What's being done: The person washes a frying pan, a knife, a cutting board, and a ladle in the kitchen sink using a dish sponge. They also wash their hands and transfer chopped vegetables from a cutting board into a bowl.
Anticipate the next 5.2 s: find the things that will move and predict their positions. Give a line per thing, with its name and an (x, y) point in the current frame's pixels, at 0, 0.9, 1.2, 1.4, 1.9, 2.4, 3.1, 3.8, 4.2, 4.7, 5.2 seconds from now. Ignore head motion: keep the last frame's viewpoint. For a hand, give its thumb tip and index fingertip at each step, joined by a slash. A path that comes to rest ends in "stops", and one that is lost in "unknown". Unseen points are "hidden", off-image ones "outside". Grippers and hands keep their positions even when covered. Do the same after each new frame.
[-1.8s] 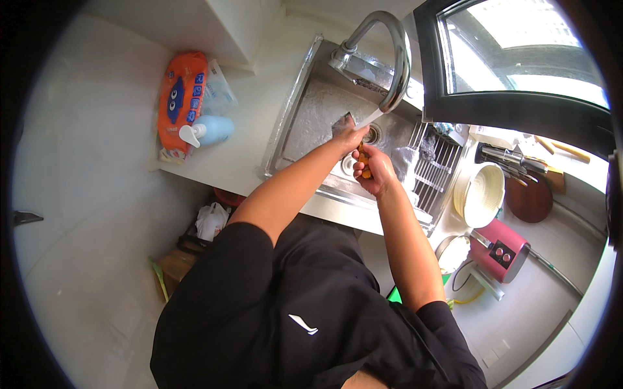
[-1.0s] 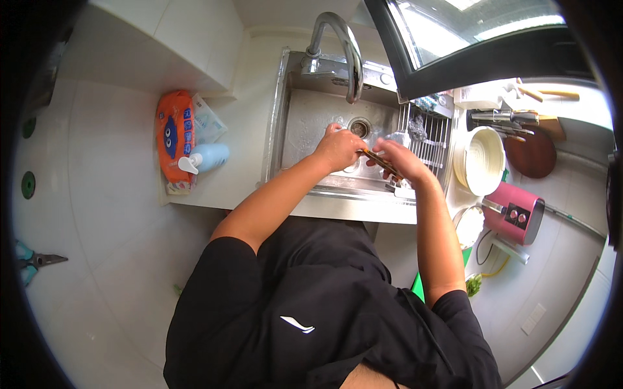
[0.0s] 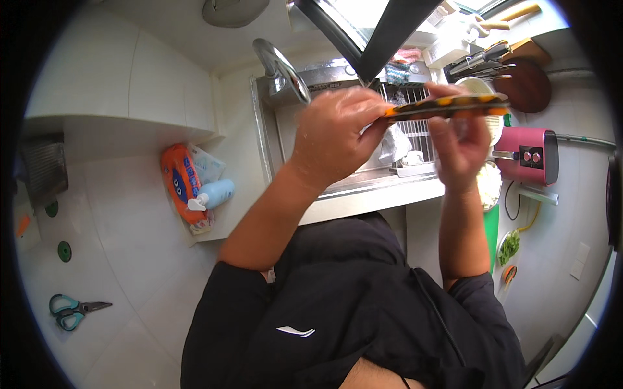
kitchen knife with orange and black handle: (394, 114) (437, 126) (414, 133) (494, 88) (515, 53) (517, 54) (508, 53) hidden hidden hidden hidden
green cutting board: (491, 233) (491, 233) (491, 233) (491, 233) (491, 233) (491, 233) (491, 233) (491, 233) (486, 271) (480, 294) (487, 294)
left hand: (387, 120)/(387, 112) (338, 123)/(346, 108) (339, 139)/(345, 133) (339, 138)/(331, 130) (354, 162)/(344, 157) (357, 163)/(348, 157) (356, 165)/(347, 159) (429, 147)/(437, 137) (356, 168)/(350, 162) (416, 199)/(408, 189) (450, 244)/(432, 217)
right hand: (427, 119)/(434, 88) (469, 114)/(465, 120) (438, 115)/(433, 124) (511, 79)/(506, 87) (530, 47)/(527, 52) (531, 46)/(526, 52) (517, 42)/(517, 42) (483, 91)/(473, 86) (454, 251)/(441, 249) (439, 287)/(440, 279) (463, 316)/(468, 301)

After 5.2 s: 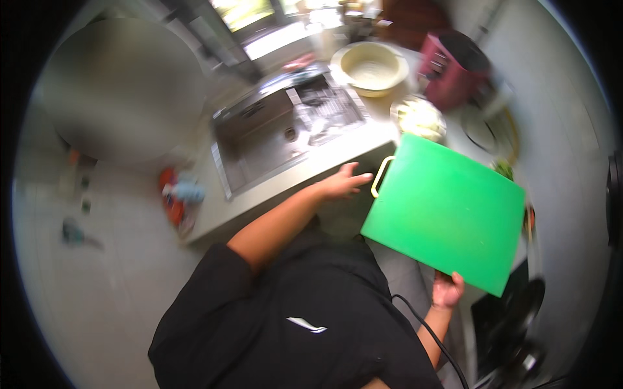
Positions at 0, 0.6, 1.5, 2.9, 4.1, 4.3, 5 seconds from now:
green cutting board: (448, 212) (173, 184) (146, 82) (176, 83) (182, 73) (185, 68) (186, 76)
left hand: (371, 177)/(356, 167) (199, 216)/(198, 220) (204, 158)/(203, 155) (204, 160)/(201, 158) (200, 153)/(198, 150) (204, 152)/(202, 148) (198, 155)/(195, 153)
right hand: (457, 273)/(459, 253) (312, 162)/(300, 155) (226, 133)/(222, 132) (228, 142)/(232, 143) (223, 150)/(223, 152) (213, 151)/(211, 148) (231, 154)/(239, 153)

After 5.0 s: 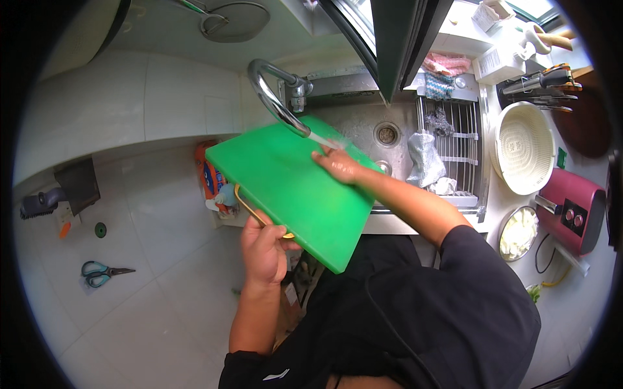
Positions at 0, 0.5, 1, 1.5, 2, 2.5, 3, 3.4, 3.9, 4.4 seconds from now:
green cutting board: (297, 187) (305, 199) (315, 196) (307, 189) (301, 192) (304, 180) (297, 201) (296, 207) (287, 238) (278, 241)
left hand: (280, 225)/(275, 221) (282, 236)/(275, 236) (298, 233)/(296, 227) (289, 222)/(283, 218) (279, 233)/(273, 232) (284, 206)/(281, 198) (274, 236)/(268, 235) (276, 242)/(272, 239) (255, 279)/(246, 280) (243, 292)/(237, 274)
right hand: (312, 160)/(319, 147) (335, 134)/(343, 128) (274, 171)/(270, 144) (295, 157)/(302, 141) (337, 133)/(346, 132) (333, 215)/(313, 188) (298, 102)/(290, 107) (350, 139)/(363, 130) (340, 158)/(341, 169) (226, 281)/(197, 228)

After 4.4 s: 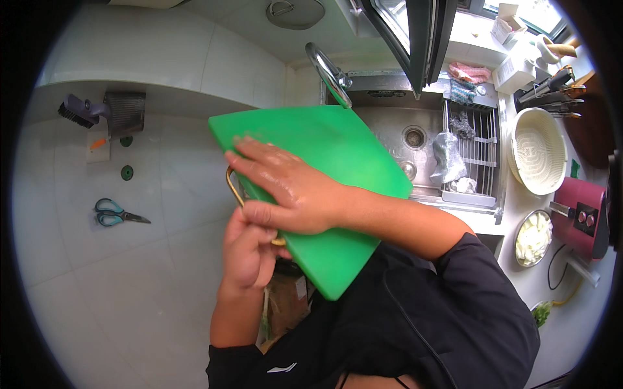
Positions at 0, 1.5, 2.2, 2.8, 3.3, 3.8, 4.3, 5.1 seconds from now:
green cutting board: (316, 180) (307, 198) (278, 200) (276, 211) (288, 197) (258, 169) (249, 90) (230, 98)
left hand: (270, 228)/(268, 209) (209, 233)/(201, 234) (193, 227)/(185, 231) (198, 234)/(190, 231) (205, 218)/(198, 222) (180, 156)/(180, 157) (208, 64)/(208, 67) (188, 101)/(176, 100)
right hand: (257, 208)/(241, 155) (278, 230)/(270, 184) (346, 189)/(346, 175) (277, 194)/(270, 155) (264, 237)/(251, 188) (387, 179)/(395, 168) (410, 199)/(410, 193) (423, 188)/(416, 190)

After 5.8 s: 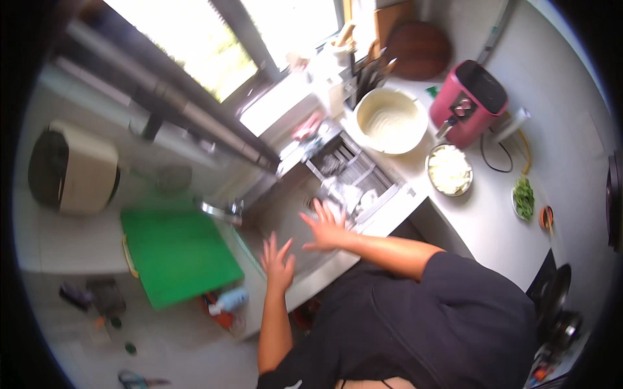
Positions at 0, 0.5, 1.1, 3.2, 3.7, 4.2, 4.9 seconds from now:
pull-out dish rack drawer: hidden (499, 344) (499, 344) (499, 344) (517, 339) (508, 352) (482, 368)
left hand: (295, 262)/(287, 246) (271, 261)/(277, 242) (382, 283)/(383, 268) (424, 328)/(416, 314) (418, 326)/(416, 311) (482, 345)/(484, 334) (466, 336)/(467, 330)
right hand: (303, 248)/(305, 214) (305, 245)/(306, 218) (490, 349)/(494, 342) (492, 327)/(481, 324) (506, 334)/(505, 318) (487, 336)/(480, 332) (460, 367)/(452, 367)

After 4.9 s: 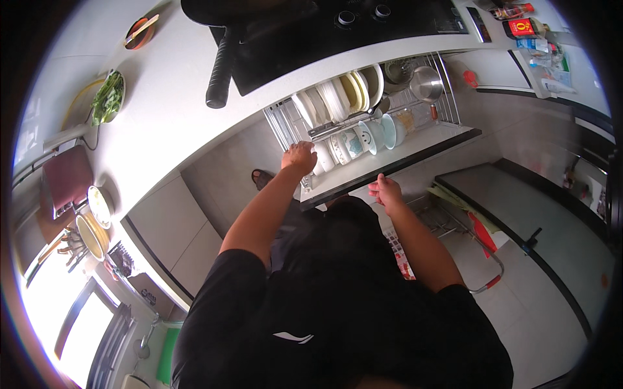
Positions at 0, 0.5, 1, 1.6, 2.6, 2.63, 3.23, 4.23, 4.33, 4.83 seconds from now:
metal ladle: (352, 119) (352, 119) (352, 119) (352, 119) (368, 123) (367, 124) (143, 305) (176, 335) (175, 332) (173, 325)
pull-out dish rack drawer: (385, 156) (392, 153) (392, 152) (391, 154) (387, 144) (385, 143) (374, 127) hidden hidden hidden
left hand: (315, 154)/(311, 145) (322, 151)/(315, 141) (325, 134)/(310, 125) (325, 138)/(321, 132) (340, 146)/(337, 158) (335, 148)/(331, 163) (188, 335)/(198, 334) (190, 336)/(191, 332) (187, 335)/(188, 331) (178, 328)/(180, 324)
right hand: (379, 172)/(373, 182) (375, 171)/(369, 182) (371, 175)/(367, 183) (371, 174)/(366, 183) (369, 164)/(364, 173) (369, 164)/(365, 172) (383, 142)/(384, 158) (152, 320)/(154, 318) (152, 319)/(155, 316) (167, 285)/(172, 284)

